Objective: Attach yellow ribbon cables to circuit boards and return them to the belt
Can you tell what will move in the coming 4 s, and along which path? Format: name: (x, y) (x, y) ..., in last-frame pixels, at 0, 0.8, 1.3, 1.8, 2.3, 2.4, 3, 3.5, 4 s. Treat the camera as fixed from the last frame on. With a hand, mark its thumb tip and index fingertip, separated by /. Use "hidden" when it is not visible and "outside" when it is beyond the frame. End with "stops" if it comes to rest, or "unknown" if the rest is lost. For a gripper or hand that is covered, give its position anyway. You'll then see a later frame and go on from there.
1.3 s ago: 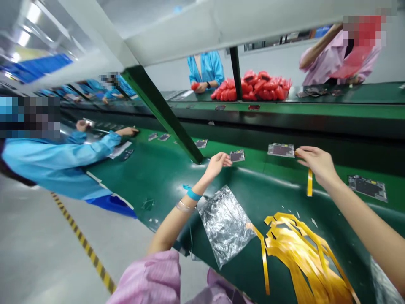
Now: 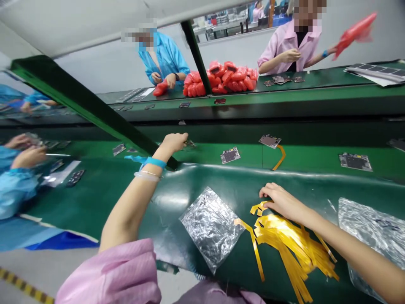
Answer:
grey circuit board: (189, 144) (252, 214) (269, 234) (263, 239) (261, 240) (261, 239) (262, 238) (262, 234) (262, 235)
yellow ribbon cable: hidden (280, 199) (292, 216) (314, 259) (314, 273) (316, 277) (287, 242) (316, 272) (316, 269)
left hand: (187, 145)/(185, 141) (251, 205)/(245, 203) (272, 225)/(263, 218) (281, 233)/(274, 224) (279, 246)/(270, 236) (279, 245)/(270, 236) (281, 247)/(272, 239) (283, 243)/(273, 236) (281, 242)/(272, 238)
right hand: (265, 203)/(264, 205) (277, 204)/(276, 202) (285, 218)/(282, 218) (291, 232)/(298, 244) (283, 242)/(296, 259) (283, 242)/(296, 258) (281, 242)/(289, 257) (283, 239)/(292, 256) (283, 241)/(292, 256)

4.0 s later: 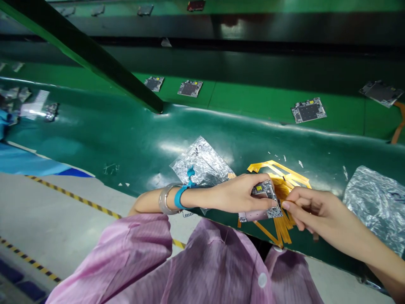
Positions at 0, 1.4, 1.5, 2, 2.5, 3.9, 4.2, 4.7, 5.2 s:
grey circuit board: (262, 202) (257, 203) (251, 198) (357, 108) stops
yellow ribbon cable: (313, 233) (282, 206) (277, 198) outside stops
grey circuit board: (154, 84) (154, 84) (154, 84) (154, 84) (154, 84) (250, 120) (278, 205) (272, 208) (260, 214)
yellow ribbon cable: hidden hidden hidden hidden hidden (324, 182) (325, 204) (312, 197) (299, 216)
left hand: (280, 205)/(270, 198) (281, 199)/(270, 198) (274, 190)/(269, 189) (214, 139)/(217, 140) (220, 139)/(222, 141) (250, 115)/(238, 112) (279, 184)/(254, 172) (285, 178)/(266, 172) (290, 204)/(283, 190)
right hand: (282, 203)/(288, 217) (276, 199)/(271, 206) (264, 204)/(266, 200) (290, 108)/(301, 96) (256, 198)/(257, 205) (299, 175)/(289, 161) (290, 180)/(289, 179) (293, 190)/(292, 176) (294, 201)/(296, 210)

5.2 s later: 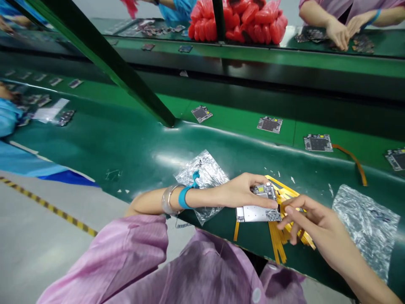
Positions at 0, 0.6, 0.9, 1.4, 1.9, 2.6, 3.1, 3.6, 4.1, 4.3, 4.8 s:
grey circuit board: (260, 204) (258, 211) (256, 209) (254, 206) (248, 156) (265, 115) stops
yellow ribbon cable: (288, 209) (284, 220) (282, 217) (286, 215) (281, 164) (278, 134) stops
grey circuit board: (202, 113) (202, 113) (202, 113) (202, 113) (202, 113) (236, 121) (234, 113) (221, 129) (212, 147) (214, 157) (228, 200)
yellow ribbon cable: (237, 230) (237, 230) (237, 230) (237, 230) (237, 230) (237, 230) (237, 230) (236, 216) (232, 225) (226, 237) (235, 258)
left hand: (283, 209)/(277, 199) (280, 218)/(264, 208) (278, 218)/(268, 208) (277, 210)/(269, 208) (232, 136)/(237, 143) (231, 128)/(245, 114) (233, 117)/(235, 111) (230, 134)/(226, 129) (228, 147)/(222, 142) (232, 153)/(225, 147) (248, 181)/(237, 171)
right hand: (286, 208)/(288, 218) (279, 217)/(285, 226) (276, 216)/(281, 224) (279, 206)/(274, 215) (263, 158)/(264, 160) (265, 193)/(263, 196) (235, 192)/(231, 187) (234, 187)/(234, 192) (236, 238)/(235, 224) (240, 254)/(234, 241) (251, 259)/(238, 251)

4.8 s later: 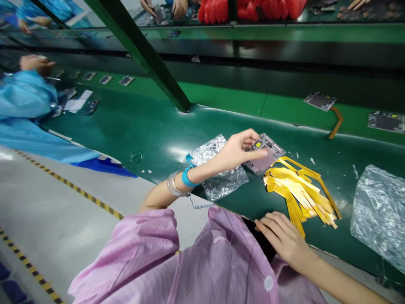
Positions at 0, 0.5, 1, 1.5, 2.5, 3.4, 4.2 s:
grey circuit board: (264, 155) (305, 182) (321, 171) (301, 178) (290, 177) (287, 180) (273, 173)
yellow ribbon cable: (258, 226) (330, 242) (339, 231) (371, 251) (333, 216) (331, 226) (295, 185)
left hand: (270, 155)/(257, 146) (304, 194)/(288, 185) (315, 188)/(298, 179) (318, 178)/(306, 178) (301, 188)/(292, 184) (294, 198)/(295, 190) (285, 172)/(282, 167)
right hand: (270, 233)/(257, 225) (312, 192)/(313, 192) (324, 186)/(322, 188) (340, 188)/(318, 176) (306, 188)/(302, 190) (298, 198)/(295, 203) (279, 187)/(278, 191)

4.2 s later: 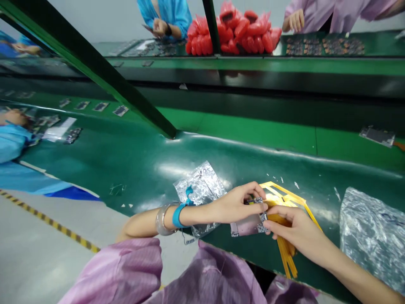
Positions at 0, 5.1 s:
grey circuit board: (251, 217) (346, 134)
yellow ribbon cable: (278, 220) (378, 144)
right hand: (262, 223)/(263, 226) (359, 151)/(353, 152)

